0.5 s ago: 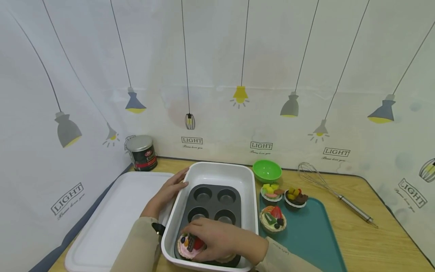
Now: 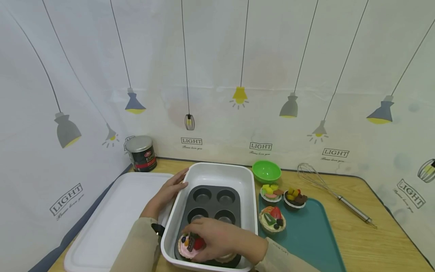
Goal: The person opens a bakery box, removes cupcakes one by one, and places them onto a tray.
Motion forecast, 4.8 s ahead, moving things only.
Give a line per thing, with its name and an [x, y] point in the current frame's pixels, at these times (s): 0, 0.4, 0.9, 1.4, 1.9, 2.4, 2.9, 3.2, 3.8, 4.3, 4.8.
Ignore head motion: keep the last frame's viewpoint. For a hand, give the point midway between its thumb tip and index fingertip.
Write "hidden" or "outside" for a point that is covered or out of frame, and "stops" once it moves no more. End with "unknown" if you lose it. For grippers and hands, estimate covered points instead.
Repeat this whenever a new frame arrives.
pink frosted cupcake with strawberry: [191, 246] [191, 244] [191, 241] [195, 229] [228, 210] [266, 203] [292, 203] [305, 211] [302, 223] stops
right hand: [189, 241] [189, 239] [188, 237] [191, 225] [221, 206] [256, 198] [281, 197] [294, 203] [293, 216] stops

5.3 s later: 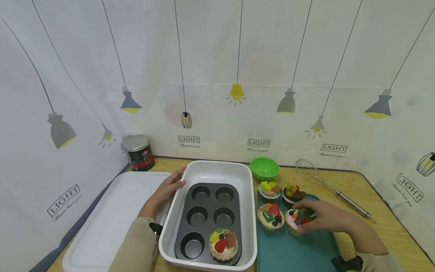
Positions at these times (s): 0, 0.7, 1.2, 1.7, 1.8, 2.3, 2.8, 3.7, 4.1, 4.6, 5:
right hand: [292, 214] [292, 211] [290, 202] [277, 195] [273, 196] [249, 206] [231, 223] [223, 239] stops

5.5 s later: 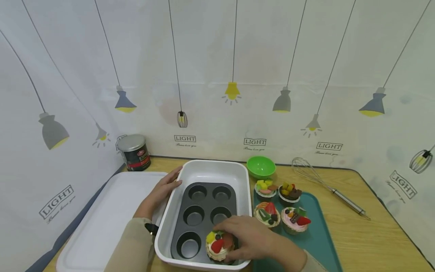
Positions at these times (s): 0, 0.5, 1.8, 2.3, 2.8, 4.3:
cream cupcake with strawberry and yellow fruit: [220, 246] [221, 246] [221, 247] [221, 241] [221, 238] [269, 223]
right hand: [218, 238] [219, 238] [219, 239] [220, 234] [220, 231] [266, 218]

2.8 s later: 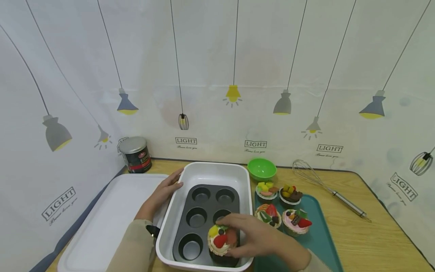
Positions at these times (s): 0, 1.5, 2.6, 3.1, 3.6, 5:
cream cupcake with strawberry and yellow fruit: [222, 240] [270, 224] [272, 236] [271, 247] [271, 249] [274, 253]
right hand: [221, 232] [267, 219] [270, 228] [268, 238] [268, 240] [274, 244]

